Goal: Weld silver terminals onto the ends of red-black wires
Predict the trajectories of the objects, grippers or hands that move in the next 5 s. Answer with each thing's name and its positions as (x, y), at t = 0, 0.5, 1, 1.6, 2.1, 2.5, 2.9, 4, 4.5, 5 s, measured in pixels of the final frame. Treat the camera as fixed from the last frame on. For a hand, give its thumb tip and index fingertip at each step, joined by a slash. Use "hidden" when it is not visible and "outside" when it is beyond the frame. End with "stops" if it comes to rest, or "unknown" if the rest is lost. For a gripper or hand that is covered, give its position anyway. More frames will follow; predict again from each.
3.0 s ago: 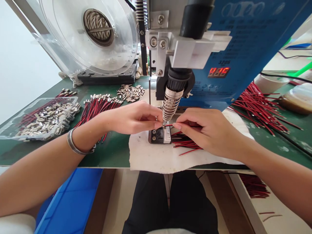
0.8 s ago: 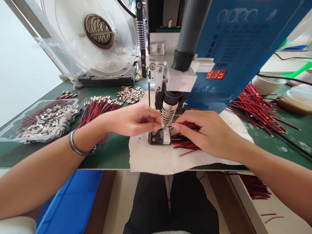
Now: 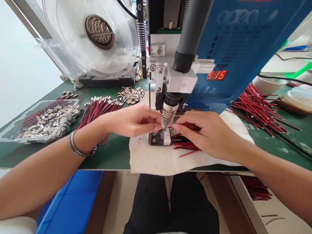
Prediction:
left hand: (155, 128)/(153, 134) (155, 128)/(154, 134) (157, 131)/(149, 134) (159, 130)/(151, 137) (159, 133)/(153, 140) (158, 132)/(148, 139) (152, 120)/(126, 119) (153, 114)/(135, 114) stops

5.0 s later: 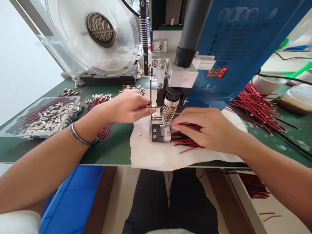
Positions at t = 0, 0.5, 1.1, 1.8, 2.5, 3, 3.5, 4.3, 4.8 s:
red-black wire: (187, 125) (187, 125) (187, 125) (195, 129) hidden (98, 156) (123, 118) (122, 123) (122, 123)
silver terminal: (163, 126) (164, 126) (164, 126) (168, 129) (136, 148) (130, 115) (128, 105) stops
left hand: (154, 111)/(136, 110) (154, 111)/(136, 110) (154, 112)/(135, 111) (149, 113)/(136, 112) (172, 178)/(166, 195) (109, 124)/(100, 141) (119, 117)/(113, 126) (115, 120)/(108, 124) (92, 110)/(84, 114)
right hand: (176, 125)/(174, 132) (177, 125)/(174, 130) (177, 125)/(174, 131) (184, 130)/(181, 136) (152, 174)/(149, 176) (204, 162)/(199, 162) (204, 173)/(200, 172) (202, 173)/(199, 173) (203, 172)/(196, 171)

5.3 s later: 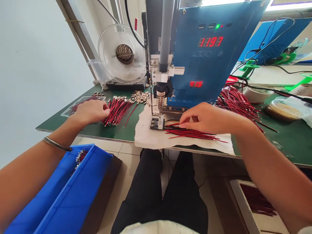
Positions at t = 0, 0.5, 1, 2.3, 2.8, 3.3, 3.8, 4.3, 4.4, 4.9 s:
silver terminal: hidden hidden hidden hidden hidden hidden (96, 108) (111, 107) (123, 114) (143, 125)
left hand: (111, 111)/(106, 112) (107, 110)/(104, 112) (117, 112)/(117, 115) (109, 99)/(101, 103) (100, 105)/(96, 105) unknown
right hand: (181, 126)/(181, 129) (179, 121)/(177, 124) (178, 123)/(176, 126) (181, 125)/(179, 127) (179, 124)/(177, 127) (179, 123)/(178, 126) (179, 124)/(179, 126) (179, 124)/(178, 126) (179, 124)/(178, 126) (178, 120)/(179, 122)

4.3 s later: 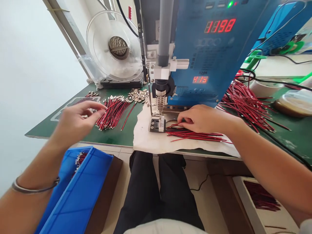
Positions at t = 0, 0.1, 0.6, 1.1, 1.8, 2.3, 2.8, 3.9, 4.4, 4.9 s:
silver terminal: (106, 109) (119, 116) (141, 128) (144, 127) (147, 126) (151, 125) (155, 120) (158, 116) stops
red-black wire: hidden hidden (183, 119) (184, 116) (179, 114) (176, 115) (178, 116) stops
left hand: (106, 113)/(105, 111) (119, 118)/(118, 117) (141, 129)/(141, 132) (141, 128)/(140, 131) (145, 129)/(145, 132) (148, 126)/(152, 131) (153, 123)/(146, 129) (158, 118)/(146, 120) stops
right hand: (181, 124)/(180, 126) (181, 124)/(180, 126) (181, 120)/(181, 122) (178, 119)/(177, 122) (170, 117)/(175, 121) (170, 117)/(168, 121) (170, 117)/(167, 122) (170, 118)/(169, 123) stops

